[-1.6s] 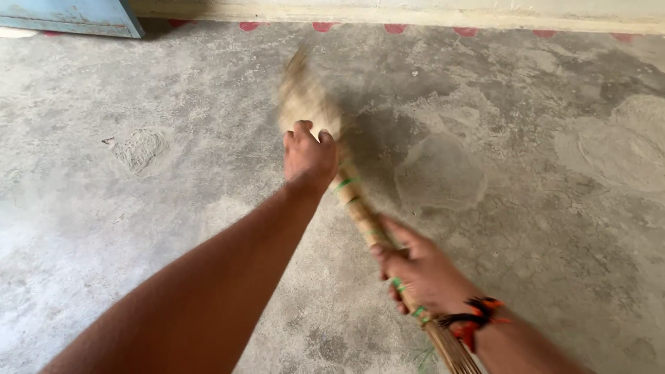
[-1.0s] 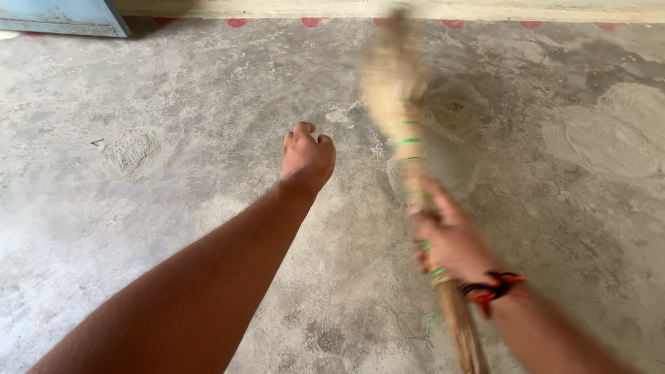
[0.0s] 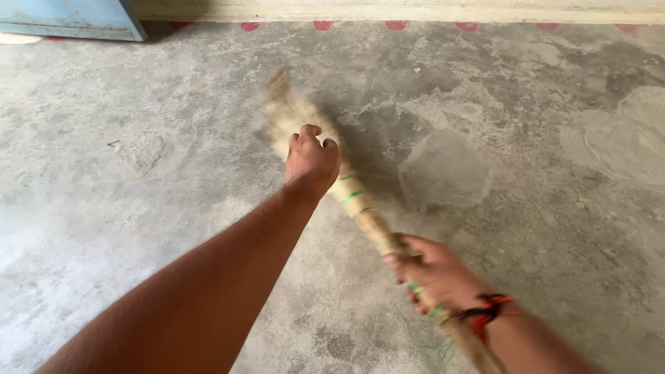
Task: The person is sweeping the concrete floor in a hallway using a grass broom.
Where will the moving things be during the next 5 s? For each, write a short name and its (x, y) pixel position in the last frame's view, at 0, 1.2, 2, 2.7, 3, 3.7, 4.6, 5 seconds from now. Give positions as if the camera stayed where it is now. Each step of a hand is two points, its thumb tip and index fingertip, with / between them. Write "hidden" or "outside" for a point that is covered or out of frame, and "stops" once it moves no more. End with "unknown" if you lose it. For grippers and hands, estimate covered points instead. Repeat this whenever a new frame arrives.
grass broom: (366, 215) (410, 194) (383, 204) (425, 182) (397, 197) (307, 206) (393, 170) (594, 155)
left hand: (326, 142)/(317, 132) (319, 145)/(308, 134) (312, 142)/(309, 131) (312, 138)/(308, 130) (308, 137)/(308, 129) (313, 96)/(307, 87) (344, 84)/(338, 74) (352, 99)/(349, 88)
right hand: (383, 262)/(389, 241) (414, 235)/(430, 203) (390, 251)/(404, 218) (422, 224)/(436, 194) (417, 233)/(423, 209) (323, 232)/(328, 202) (435, 194)/(431, 174) (603, 188)/(600, 173)

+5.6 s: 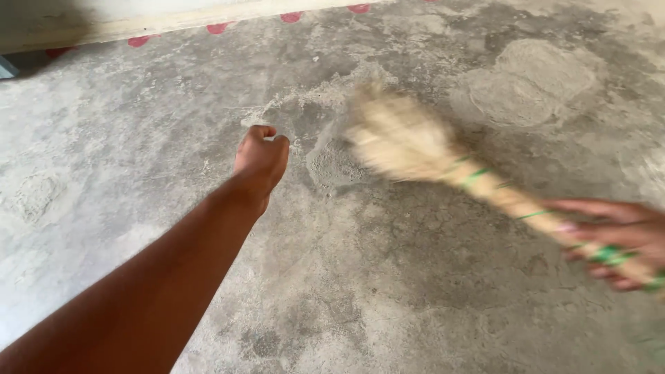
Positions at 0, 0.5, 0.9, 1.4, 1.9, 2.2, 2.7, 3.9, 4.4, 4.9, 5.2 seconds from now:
grass broom: (507, 197) (360, 182) (406, 149) (326, 199) (479, 184) (389, 298) (504, 207) (450, 206) (372, 230) (490, 183) (369, 254)
left hand: (281, 149)/(271, 134) (288, 152)/(275, 142) (276, 162)/(271, 162) (287, 160)/(274, 158) (339, 150)/(318, 141) (346, 162)/(322, 144) (377, 200)/(358, 192) (320, 228)/(303, 213) (314, 220)/(288, 212) (300, 216)/(279, 209) (293, 216)/(273, 209)
right hand: (571, 231)/(548, 209) (372, 196)/(365, 180) (422, 159)/(415, 150) (341, 209)/(342, 187) (493, 204)/(498, 178) (425, 335)/(407, 290) (527, 246)/(525, 208) (475, 233)/(465, 211) (396, 267)/(403, 222) (489, 209)/(488, 183) (412, 294)/(404, 243)

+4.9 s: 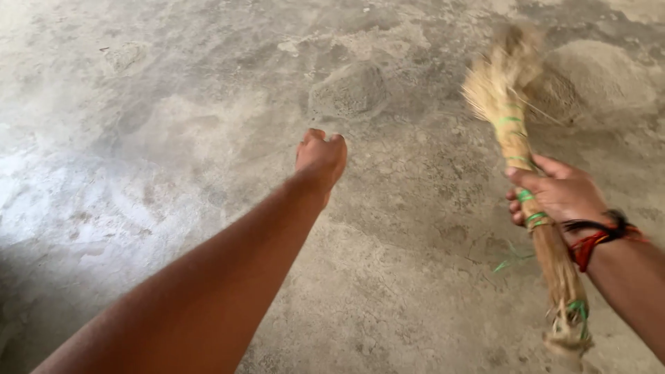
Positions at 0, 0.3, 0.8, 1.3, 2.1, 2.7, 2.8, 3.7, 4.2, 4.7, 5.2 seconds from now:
grass broom: (516, 153) (387, 180) (534, 158) (512, 172) (559, 155) (582, 147) (583, 144) (483, 159) (522, 149) (379, 174) (349, 149)
left hand: (337, 139)/(320, 135) (331, 135)/(316, 132) (341, 146)/(326, 139) (346, 141)/(331, 136) (357, 149)/(341, 141) (349, 148)/(334, 141) (347, 148)/(333, 141) (332, 125)/(320, 118) (320, 130)/(309, 127) (319, 127)/(319, 134) (288, 121)/(292, 130)
right hand: (508, 173)/(516, 157) (416, 214)/(421, 183) (526, 185)/(550, 166) (521, 205)/(530, 183) (546, 170)/(560, 163) (577, 167)/(592, 157) (574, 170)/(591, 156) (516, 198)/(508, 171) (526, 172)/(540, 160) (398, 195)/(403, 180) (352, 176)/(356, 157)

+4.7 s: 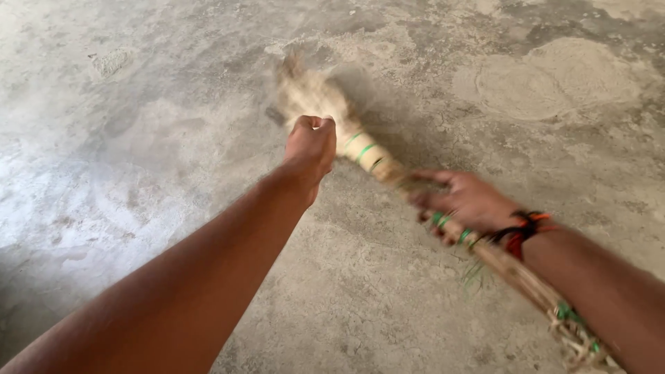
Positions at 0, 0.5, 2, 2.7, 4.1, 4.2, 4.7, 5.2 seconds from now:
grass broom: (388, 171) (359, 145) (442, 110) (473, 114) (562, 190) (593, 185) (456, 213) (390, 206)
left hand: (328, 122)/(327, 129) (297, 115)/(300, 124) (322, 126)/(314, 126) (318, 123)/(313, 123) (460, 128)/(445, 127) (498, 112)/(476, 113) (492, 121)/(464, 115) (358, 171)/(339, 161)
right hand: (408, 194)/(412, 178) (361, 173)/(365, 153) (443, 154)/(466, 118) (460, 153)/(485, 123) (573, 231)/(571, 209) (609, 216)/(607, 200) (481, 252)/(478, 223) (401, 244)/(399, 219)

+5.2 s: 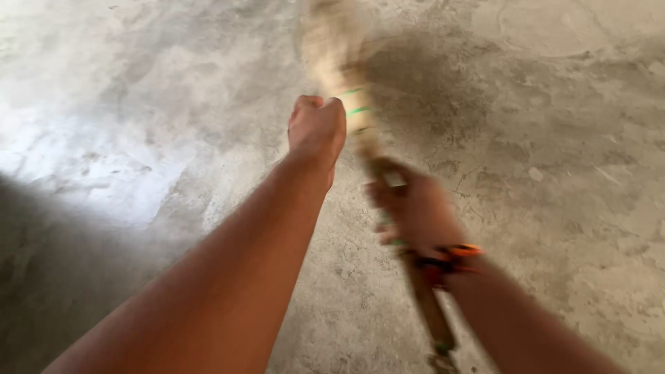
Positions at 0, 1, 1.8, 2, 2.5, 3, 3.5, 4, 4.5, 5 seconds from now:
grass broom: (368, 145) (184, 199) (286, 128) (286, 177) (316, 168) (402, 131) (309, 200) (257, 189) (389, 157) (298, 207)
left hand: (337, 109)/(322, 101) (156, 162)/(160, 151) (223, 155)/(209, 151) (209, 159)/(198, 156) (181, 176)/(169, 161) (202, 184)/(186, 167) (194, 184)/(182, 164) (197, 187)/(183, 171) (181, 189)/(168, 171) (189, 189)/(177, 169)
right hand: (374, 184)/(379, 161) (190, 236)/(212, 195) (299, 177)/(322, 138) (308, 219)/(314, 191) (326, 224)/(350, 172) (404, 175)/(425, 146) (333, 242)/(343, 203) (278, 239)/(300, 189) (386, 197)/(405, 171) (319, 253)/(330, 211)

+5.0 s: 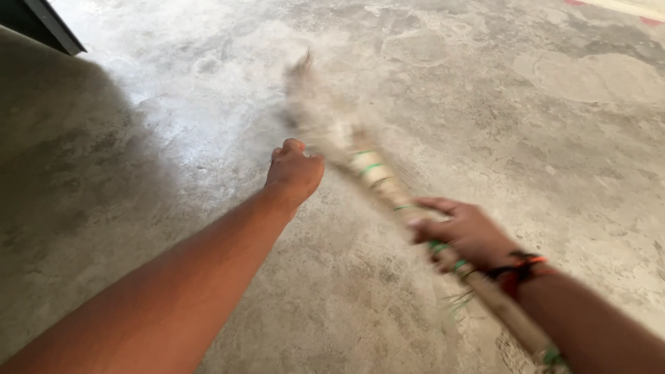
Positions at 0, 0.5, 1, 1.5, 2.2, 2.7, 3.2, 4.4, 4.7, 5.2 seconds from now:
grass broom: (395, 195) (357, 155) (459, 199) (345, 188) (345, 187) (464, 187) (385, 240) (508, 354) outside (388, 354)
left hand: (316, 160)/(299, 147) (285, 122)/(270, 115) (311, 143)/(298, 137) (331, 140)/(317, 138) (319, 139)/(312, 141) (319, 150)/(307, 144) (358, 167)/(342, 159) (440, 280)/(415, 268) (438, 282)/(414, 272) (392, 268)/(371, 255)
right hand: (410, 229)/(412, 207) (357, 193)/(374, 168) (465, 228)/(464, 238) (353, 211)/(360, 206) (360, 211)/(364, 210) (457, 200)/(455, 205) (392, 254)/(399, 247) outside outside outside/(399, 373)

